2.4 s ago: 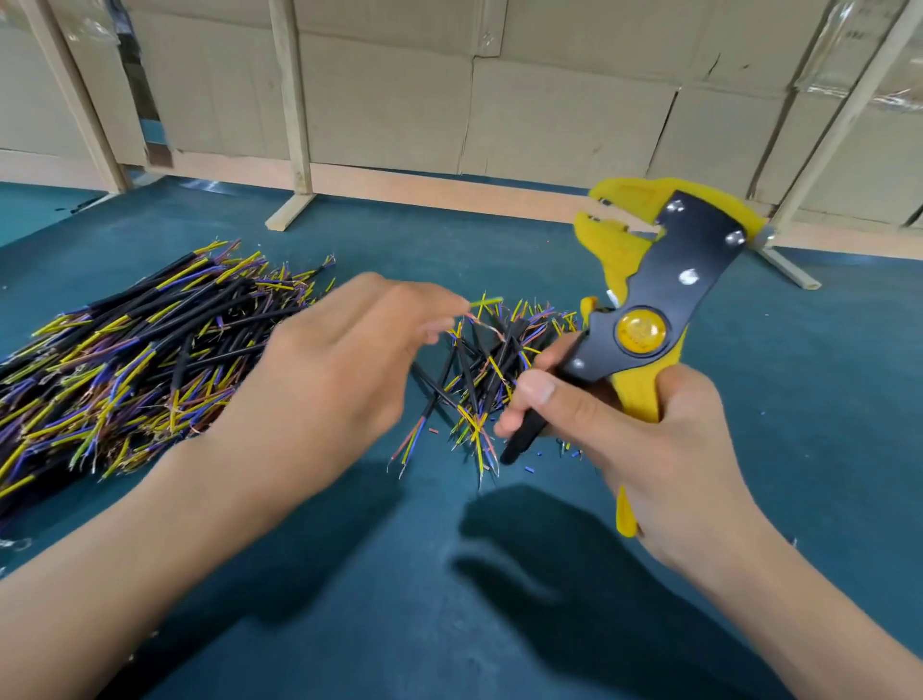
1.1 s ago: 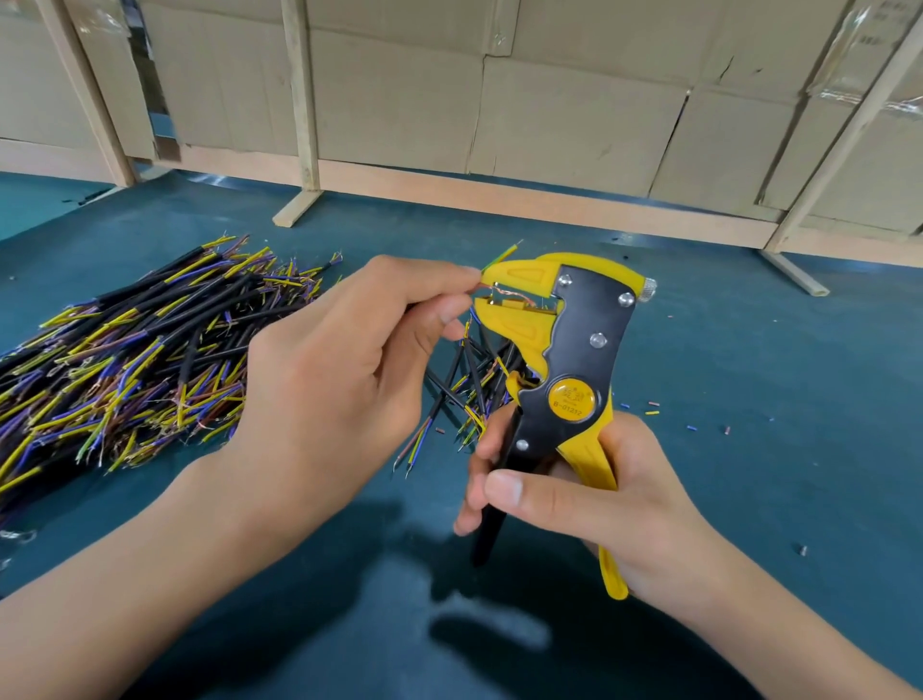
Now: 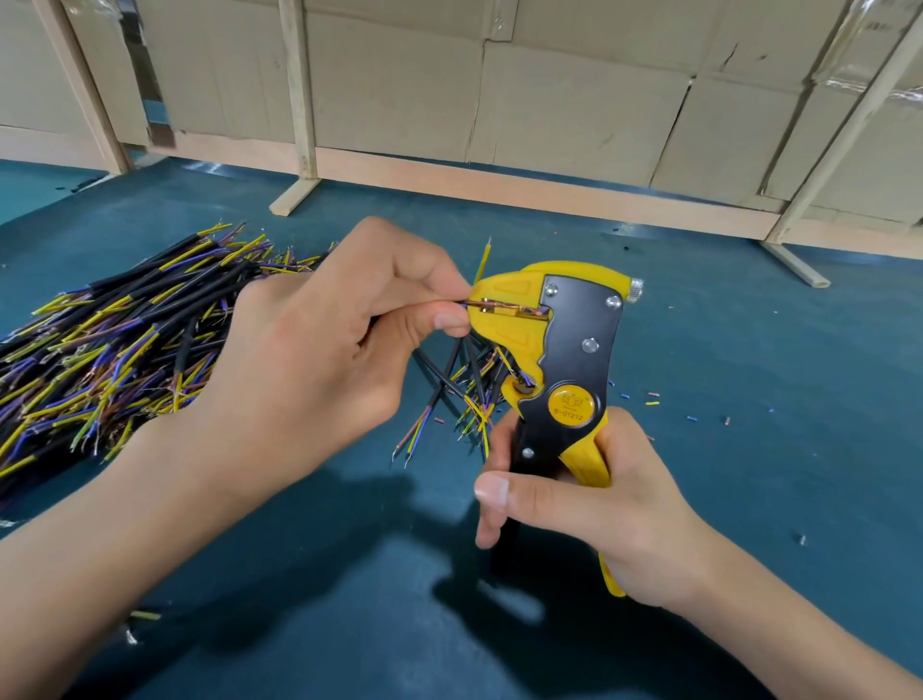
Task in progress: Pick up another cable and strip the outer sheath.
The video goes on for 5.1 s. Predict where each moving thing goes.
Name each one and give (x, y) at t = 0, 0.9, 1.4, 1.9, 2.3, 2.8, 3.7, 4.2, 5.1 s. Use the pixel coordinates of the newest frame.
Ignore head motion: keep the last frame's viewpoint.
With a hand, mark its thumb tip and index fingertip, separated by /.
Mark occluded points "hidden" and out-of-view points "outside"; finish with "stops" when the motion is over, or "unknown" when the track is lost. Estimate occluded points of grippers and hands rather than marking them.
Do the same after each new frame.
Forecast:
yellow and black wire stripper: (571, 406) (591, 392) (600, 390) (572, 386) (575, 396) (569, 406) (553, 398) (549, 399) (695, 335)
short black cable with colored wires: (467, 302) (478, 306) (485, 303) (471, 309) (486, 312) (490, 312) (475, 312) (455, 297) (495, 329)
left hand: (452, 284)/(448, 266) (443, 310)/(449, 306) (435, 307)/(450, 300) (413, 328)/(452, 317) (454, 318)/(455, 313) (464, 321)/(461, 322) (449, 318)/(438, 332) (432, 294)/(420, 312) (486, 336)/(501, 319)
right hand: (483, 481)/(507, 490) (496, 481)/(536, 498) (500, 474)/(545, 515) (487, 462)/(533, 517) (476, 458)/(520, 502) (471, 462)/(504, 519) (457, 449)/(496, 498) (460, 460)/(469, 480) (593, 353)/(580, 351)

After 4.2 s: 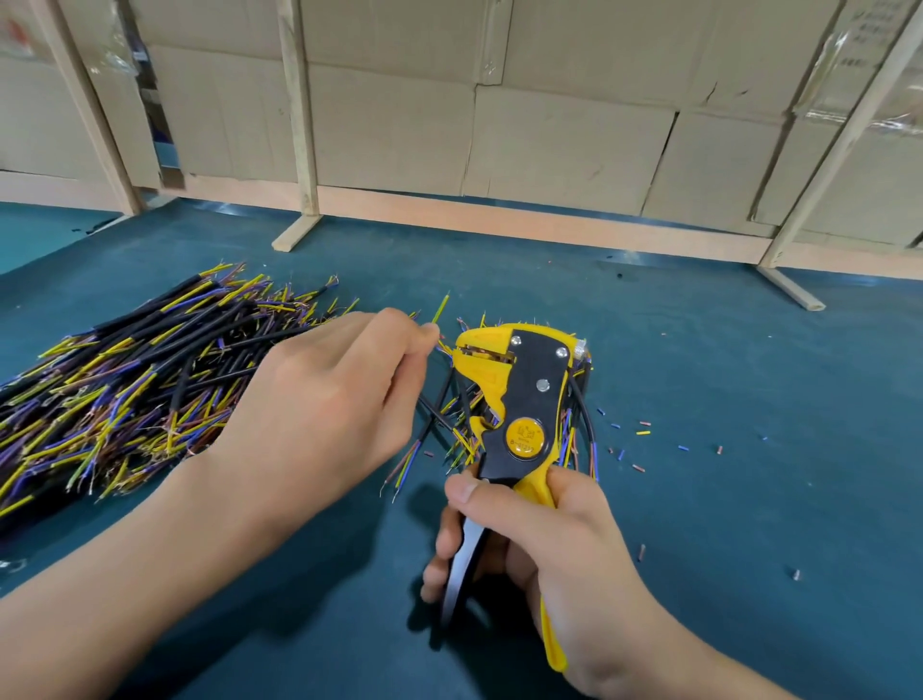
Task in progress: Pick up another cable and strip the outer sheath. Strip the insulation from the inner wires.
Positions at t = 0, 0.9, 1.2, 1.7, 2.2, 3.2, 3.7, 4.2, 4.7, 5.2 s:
yellow and black wire stripper: (525, 437) (669, 371) (695, 367) (647, 383) (591, 396) (704, 379) (713, 380) (630, 399) (626, 406) (648, 393)
short black cable with colored wires: (437, 336) (480, 365) hidden hidden hidden hidden hidden hidden hidden hidden
short black cable with colored wires: hidden hidden hidden hidden (390, 256) (450, 372) (496, 341) (369, 427) (358, 411) (400, 384)
left hand: (413, 335)/(404, 351) (471, 371)/(486, 355) (520, 367)/(538, 319) (315, 374)/(320, 361) (355, 275)/(370, 256) (392, 362)/(384, 353) (393, 368)/(368, 307) (510, 440)/(514, 423) (490, 453)/(490, 478) (473, 430)/(474, 450)
right hand: (438, 499)/(446, 520) (571, 389)/(561, 387) (607, 374)/(602, 373) (566, 405)/(564, 408) (521, 421)/(520, 428) (599, 385)/(601, 390) (618, 369)/(605, 364) (524, 435)/(513, 430) (520, 455)/(511, 452) (538, 430)/(534, 432)

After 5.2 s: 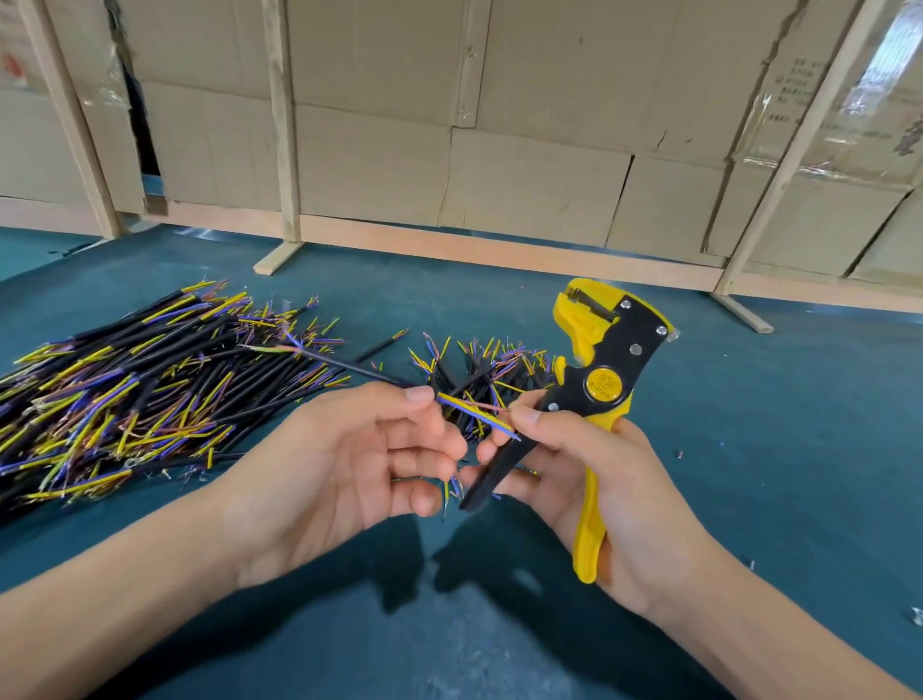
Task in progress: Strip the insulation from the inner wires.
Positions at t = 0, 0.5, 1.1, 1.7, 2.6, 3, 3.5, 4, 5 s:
yellow and black wire stripper: (603, 384) (598, 386) (521, 438) (544, 435) (553, 438) (564, 422) (590, 413) (515, 444) (545, 436)
short black cable with colored wires: (378, 377) (401, 385) (342, 308) (348, 290) (325, 288) (368, 372) (382, 392) (271, 345) (332, 343)
left hand: (445, 412)/(447, 437) (460, 456)/(474, 440) (420, 381)/(416, 392) (406, 378)/(412, 391) (410, 346)/(414, 358) (448, 411)/(457, 411) (458, 458)/(463, 448) (371, 337)/(386, 334) (431, 352)/(442, 358)
right hand: (506, 421)/(503, 423) (505, 427)/(499, 426) (461, 525)/(441, 511) (467, 517)/(509, 540) (454, 477)/(458, 496) (477, 445)/(457, 456) (491, 448)/(495, 444) (443, 504)/(442, 513) (455, 504)/(491, 553)

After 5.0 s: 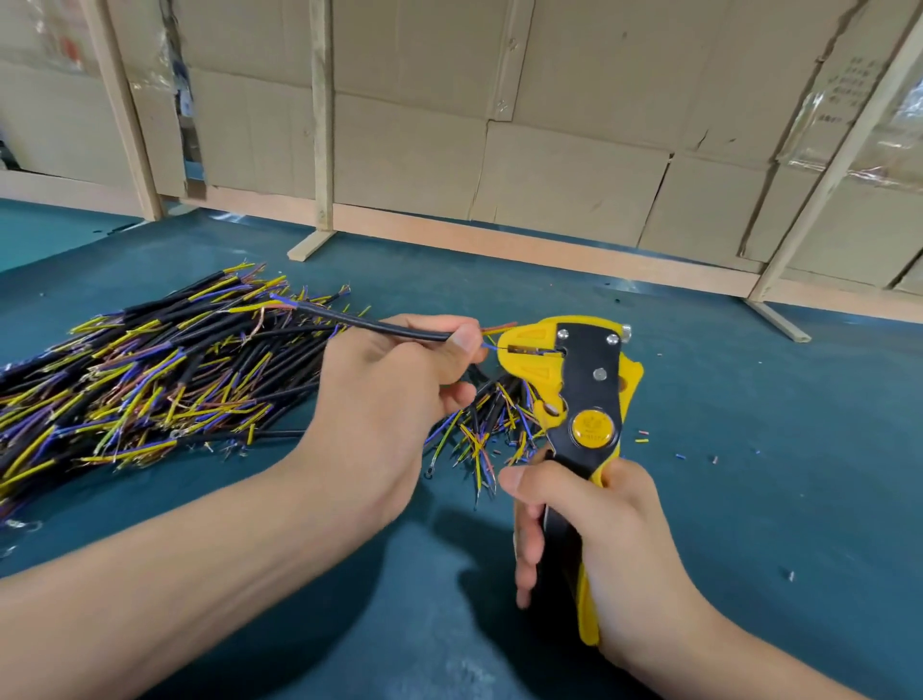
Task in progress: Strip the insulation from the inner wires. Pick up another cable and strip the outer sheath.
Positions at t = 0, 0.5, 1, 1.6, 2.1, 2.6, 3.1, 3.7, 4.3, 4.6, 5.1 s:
yellow and black wire stripper: (591, 429) (616, 414) (601, 414) (608, 414) (614, 411) (699, 381) (700, 372) (747, 368) (725, 365) (695, 366) (680, 380)
short black cable with colored wires: hidden hidden hidden (378, 337) (446, 340) (455, 394) (472, 411) (544, 385) (547, 419) (490, 439) (502, 424)
left hand: (474, 340)/(487, 346) (464, 306)/(449, 355) (357, 360)/(352, 336) (337, 374)/(344, 361) (476, 339)/(495, 330) (512, 393)/(527, 387) (509, 385)/(535, 377) (510, 409)/(551, 386) (513, 462)/(552, 436) (514, 446)/(552, 415) (536, 383)/(541, 410)
right hand: (498, 492)/(533, 544) (530, 447)/(513, 453) (514, 456)/(506, 451) (525, 451)/(509, 450) (536, 447)/(512, 449) (580, 407)/(584, 388) (576, 399)/(595, 375) (640, 368)/(671, 359) (626, 370)/(643, 356) (589, 395)/(607, 360) (568, 416)/(598, 384)

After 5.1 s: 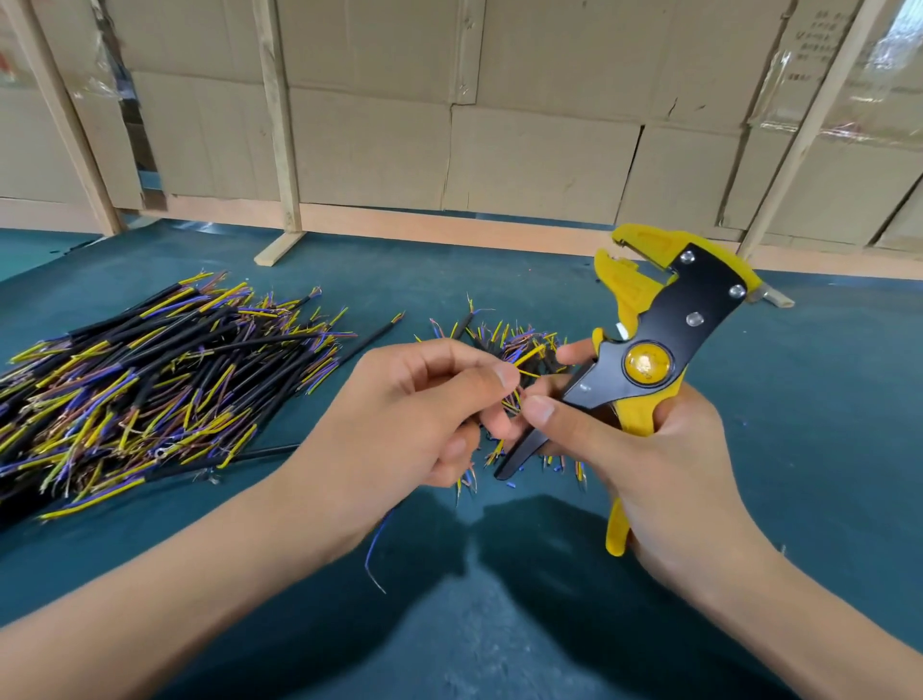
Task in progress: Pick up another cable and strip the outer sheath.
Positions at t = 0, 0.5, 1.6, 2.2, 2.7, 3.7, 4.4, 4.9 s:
yellow and black wire stripper: (648, 362) (593, 396) (586, 422) (601, 414) (567, 420) (601, 424) (566, 424) (560, 430)
short black cable with colored wires: (469, 421) (442, 338) (463, 362) (413, 354) (483, 345) (395, 287) (414, 349) (408, 342)
left hand: (502, 376)/(509, 404) (454, 301)/(463, 322) (464, 330)/(487, 343) (465, 330)/(480, 331) (420, 340)/(450, 333) (344, 301)/(376, 290) (429, 343)/(436, 337) (411, 337)/(421, 330)
right hand: (537, 408)/(563, 372) (512, 455)/(504, 430) (489, 490)/(501, 492) (503, 479)/(553, 525) (469, 487)/(508, 538) (503, 483)/(526, 534) (480, 469)/(481, 481) (476, 478)/(482, 491)

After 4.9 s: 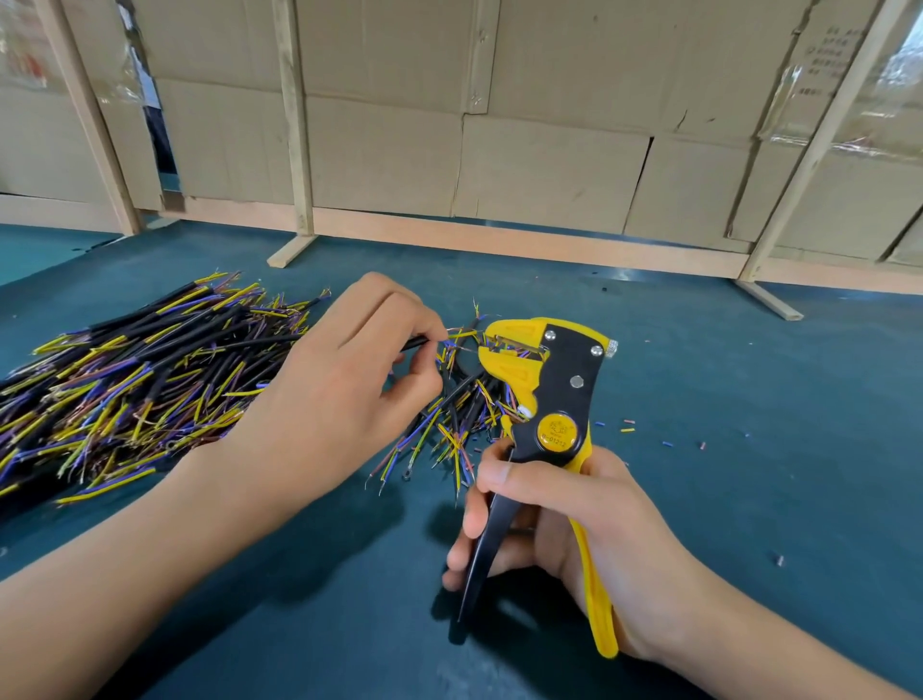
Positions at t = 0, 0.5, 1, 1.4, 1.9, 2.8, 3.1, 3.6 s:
short black cable with colored wires: (412, 343) (396, 342) (419, 356) (425, 362) (425, 376) (462, 360) (461, 355) (439, 323)
left hand: (415, 339)/(426, 332) (424, 329)/(430, 323) (438, 341)/(449, 335) (434, 345)/(452, 335) (454, 354)/(465, 301) (430, 336)/(434, 351) (428, 340)/(434, 354) (395, 327)/(419, 311)
right hand: (474, 477)/(479, 491) (466, 485)/(472, 499) (472, 485)/(474, 498) (468, 487)/(470, 498) (484, 504)/(486, 508) (491, 508)/(502, 530) (482, 485)/(485, 513) (473, 483)/(474, 496)

